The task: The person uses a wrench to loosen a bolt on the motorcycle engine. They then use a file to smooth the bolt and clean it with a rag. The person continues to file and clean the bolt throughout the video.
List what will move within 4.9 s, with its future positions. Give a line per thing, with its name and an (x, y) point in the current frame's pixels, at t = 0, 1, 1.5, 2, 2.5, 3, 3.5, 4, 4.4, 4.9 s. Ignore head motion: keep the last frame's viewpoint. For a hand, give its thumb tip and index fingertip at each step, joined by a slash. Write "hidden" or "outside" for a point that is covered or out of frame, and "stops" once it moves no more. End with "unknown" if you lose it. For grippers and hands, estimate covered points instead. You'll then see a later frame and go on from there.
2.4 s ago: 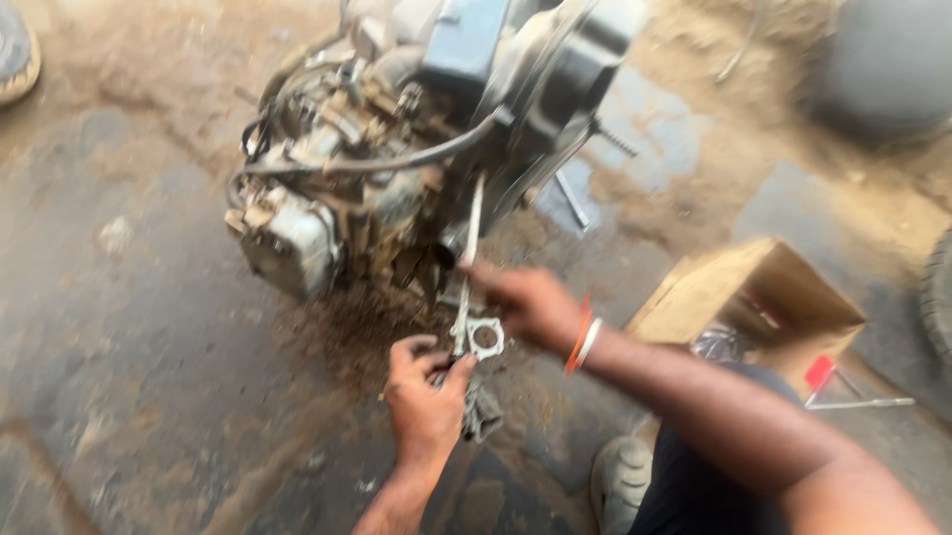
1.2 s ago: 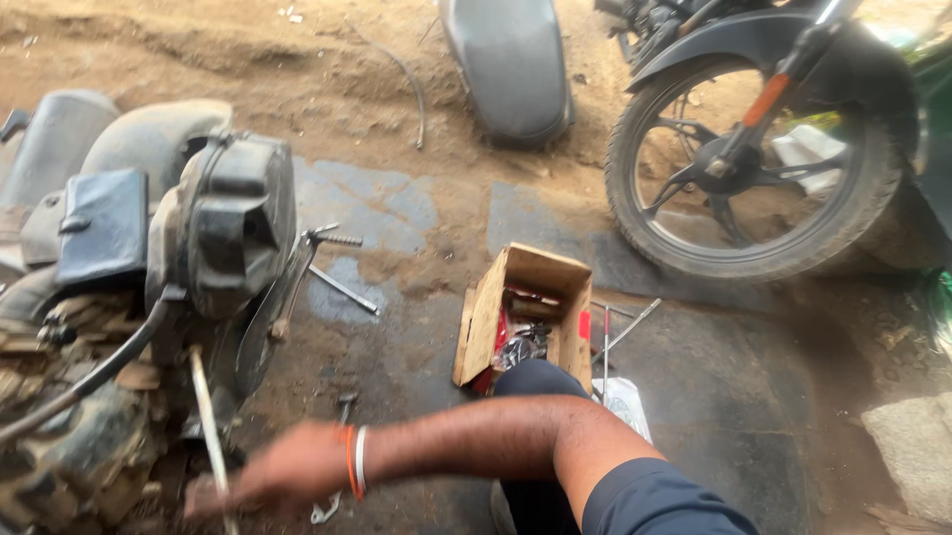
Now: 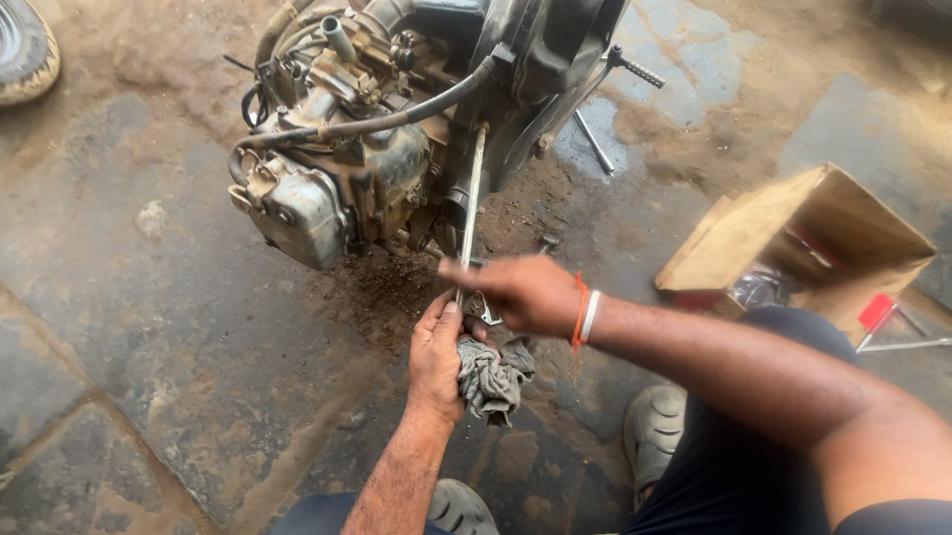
long metal bolt: (470, 217) (463, 240) (457, 238) (458, 237) (455, 243) (453, 244) (455, 240) (450, 244) stops
small flat metal file: (451, 270) (458, 209) (453, 208) (441, 253) (464, 187) (445, 229) (453, 203) (432, 273) (443, 226) (443, 199)
crumpled grey rag: (492, 377) (486, 398) (477, 396) (474, 392) (473, 396) (468, 397) (470, 396) (462, 396) stops
left hand: (453, 301)/(472, 286) (457, 316)/(482, 311) (445, 319)/(466, 312) (444, 321)/(456, 311) (442, 323)/(453, 311) (438, 322)/(452, 312) (439, 323)/(453, 313) (426, 318)/(446, 315) (425, 314)/(440, 308) (428, 313)/(440, 309)
right hand: (494, 279)/(445, 247) (500, 226)/(452, 208) (477, 228)/(439, 216) (483, 234)/(443, 235) (484, 207)/(458, 197) (490, 216)/(442, 217) (496, 220)/(446, 210) (469, 260)/(437, 255) (480, 243)/(430, 229) (482, 242)/(438, 216)

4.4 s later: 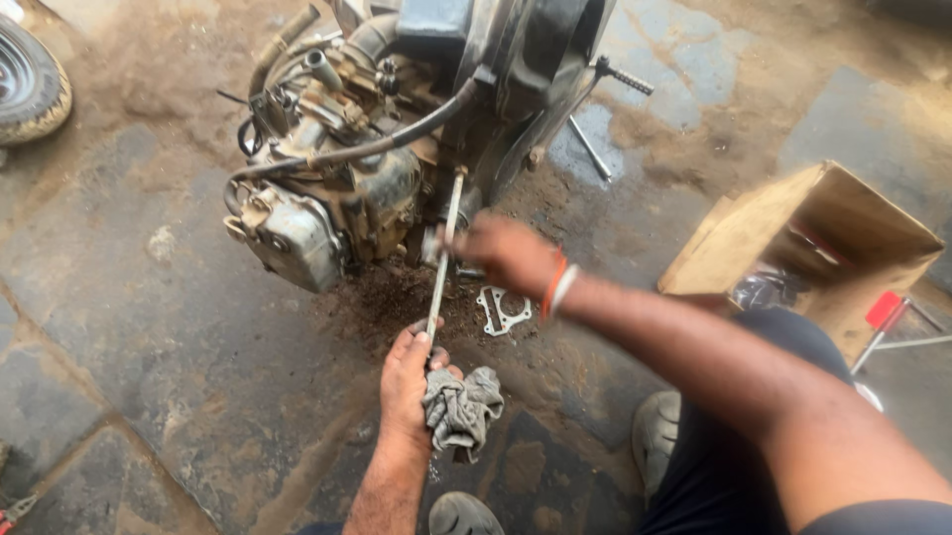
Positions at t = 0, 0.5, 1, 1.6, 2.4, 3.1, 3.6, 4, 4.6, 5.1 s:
long metal bolt: (443, 262) (441, 260) (441, 260) (427, 268) (473, 268) (446, 264) (440, 263) (432, 266) stops
small flat metal file: (437, 244) (437, 217) (418, 299) (450, 212) (452, 262) (444, 262) (422, 297) (420, 275) (431, 231) (408, 296)
crumpled grey rag: (461, 410) (462, 410) (458, 406) (455, 414) (472, 428) (473, 421) (461, 416) (456, 414) (440, 420) (440, 408)
left hand: (424, 331)/(439, 325) (426, 331)/(438, 326) (419, 330)/(440, 331) (417, 330)/(443, 334) (437, 338)/(463, 347) (427, 334)/(456, 339) (427, 336)/(430, 322) (421, 337)/(426, 323) stops
right hand: (476, 258)/(424, 248) (478, 257)/(432, 234) (469, 264)/(416, 263) (470, 241)/(434, 224) (483, 282)/(455, 261) (476, 284)/(446, 258) (467, 269)/(423, 272) (470, 279)/(425, 266) (473, 259)/(426, 244) (463, 263)/(421, 262)

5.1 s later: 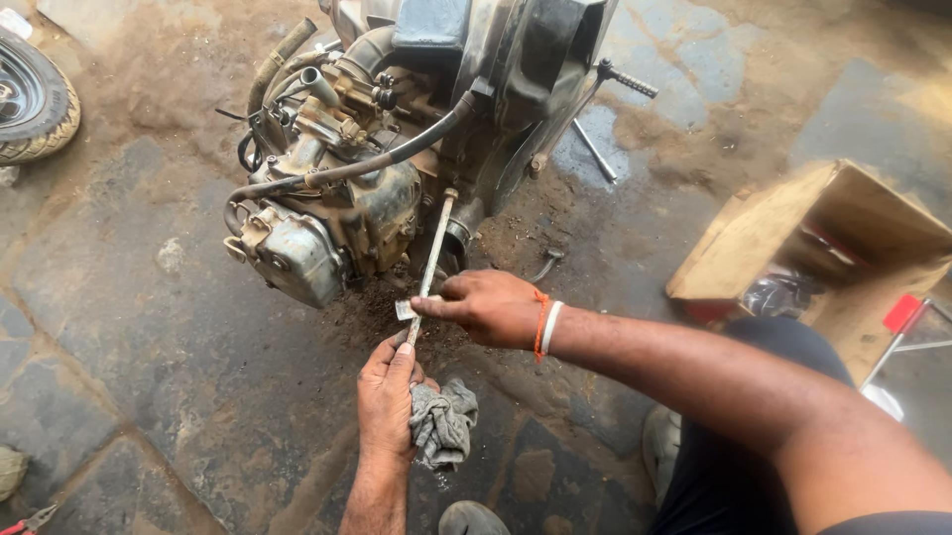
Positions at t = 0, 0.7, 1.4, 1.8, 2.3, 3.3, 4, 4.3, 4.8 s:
long metal bolt: (427, 278) (442, 303) (433, 277) stops
small flat metal file: (409, 309) (437, 287) (441, 230) (432, 250) (451, 199) (435, 240) (451, 198) stops
right hand: (464, 275)/(422, 275) (481, 274)/(433, 267) (481, 249)/(446, 225) (479, 242)/(434, 228) (484, 229)/(444, 212) (477, 236)/(445, 222) (473, 231)/(445, 221) (482, 239)/(445, 217) (483, 231)/(447, 219)

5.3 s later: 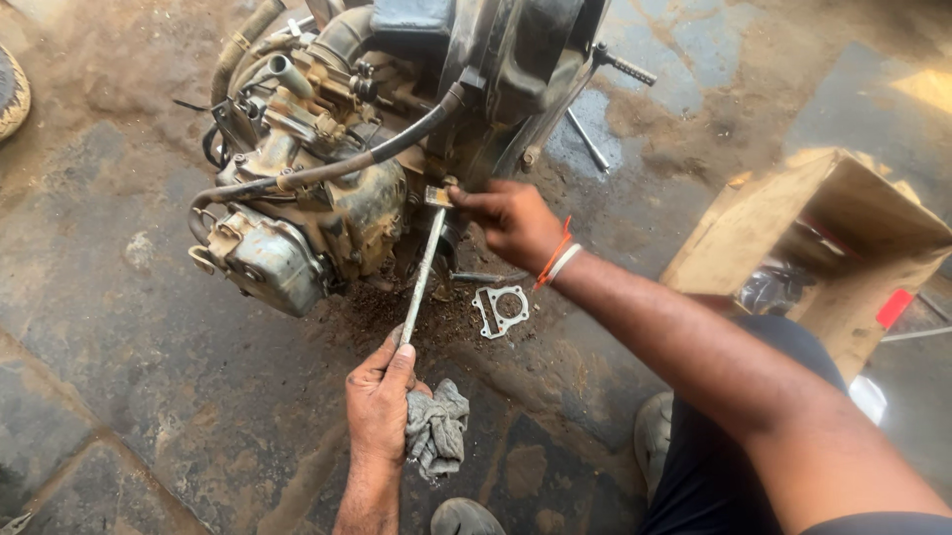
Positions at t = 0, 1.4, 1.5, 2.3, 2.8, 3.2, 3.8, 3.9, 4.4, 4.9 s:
long metal bolt: (424, 273) (428, 279) (428, 277) (424, 283) (410, 288) (416, 286) (423, 278) (423, 272) (428, 282) (424, 275)
small flat metal file: (439, 195) (434, 234) (428, 252) (419, 256) (423, 231) (414, 263) (425, 254) (440, 199) (419, 292) (425, 254)
crumpled grey rag: (436, 429) (434, 434) (433, 432) (434, 431) (437, 399) (427, 409) (425, 438) (424, 435) (424, 442) (438, 429)
left hand: (410, 349)/(414, 328) (410, 351)/(417, 334) (410, 349)/(418, 333) (407, 355)/(402, 342) (395, 357)/(405, 343) (395, 350)/(417, 350) (405, 344)/(425, 344) (403, 346)/(423, 346) (408, 343)/(430, 346) (413, 348)/(415, 343)
right hand: (467, 233)/(439, 216) (474, 242)/(442, 227) (477, 248)/(440, 234) (476, 276)/(432, 246) (464, 259)/(427, 240) (460, 263)/(428, 247) (474, 245)/(432, 236) (463, 237)/(438, 224) (460, 276)/(425, 261) (456, 266)/(436, 252)

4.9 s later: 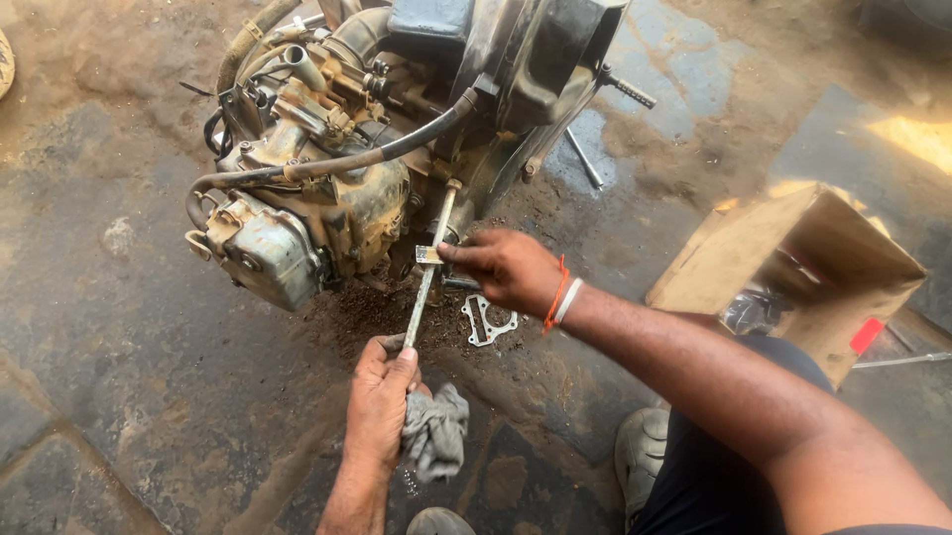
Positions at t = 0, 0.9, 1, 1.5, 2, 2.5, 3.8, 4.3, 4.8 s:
small flat metal file: (430, 254) (439, 225) (427, 260) (440, 234) (451, 197) (441, 225) (452, 205) (448, 214) (436, 248)
crumpled grey rag: (434, 431) (437, 424) (436, 422) (435, 431) (422, 434) (418, 437) (424, 444) stops
left hand: (413, 348)/(415, 343) (409, 350)/(406, 332) (409, 346)/(405, 329) (410, 348)/(426, 345) (404, 349)/(419, 362) (403, 342)/(422, 353) (410, 350)/(429, 348) stops
right hand: (461, 268)/(441, 253) (470, 242)/(437, 228) (479, 253)/(436, 237) (466, 246)/(444, 229) (472, 243)/(442, 228) (465, 242)/(448, 226) (467, 242)/(451, 228) (471, 247)/(451, 229) (471, 243)/(445, 234)

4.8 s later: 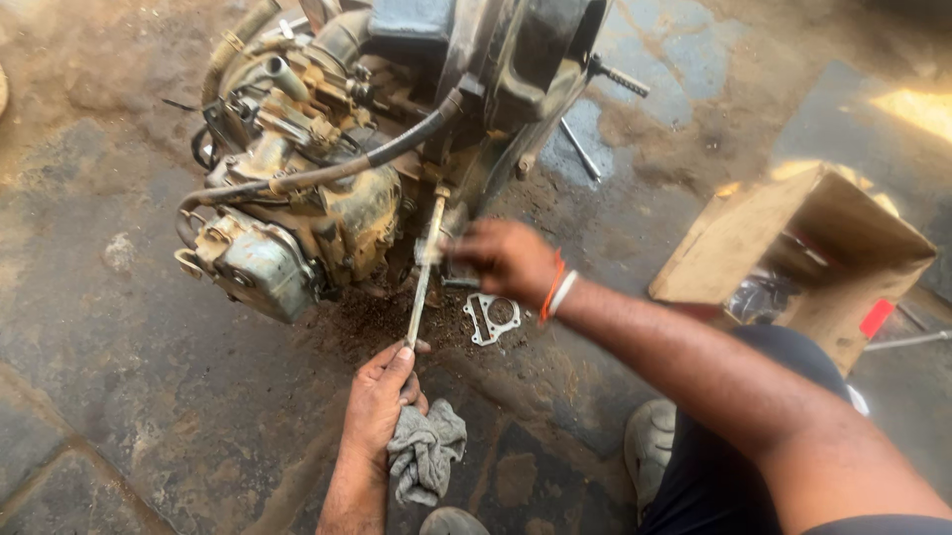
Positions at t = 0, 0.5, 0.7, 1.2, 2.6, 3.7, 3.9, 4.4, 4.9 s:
small flat metal file: (430, 251) (428, 244) (441, 206) (439, 227) (435, 252) (436, 307) (438, 305) (431, 355) (437, 284)
crumpled grey rag: (425, 450) (426, 451) (428, 449) (413, 460) (448, 460) (464, 453) (462, 447) (465, 448) (464, 466)
left hand: (409, 349)/(428, 348) (410, 352)/(428, 350) (410, 354)/(429, 352) (403, 352)/(425, 359) (427, 406)/(426, 348) (460, 389)/(449, 365) (458, 387)/(427, 360) (457, 383)/(416, 356) (435, 377)/(453, 364)
right hand: (465, 244)/(437, 237) (465, 249)/(438, 231) (465, 240)/(442, 226) (468, 243)/(441, 226) (466, 290)/(423, 268) (463, 329)/(419, 305) (472, 340)/(431, 319) (479, 343)/(430, 323) (472, 330)/(419, 305)

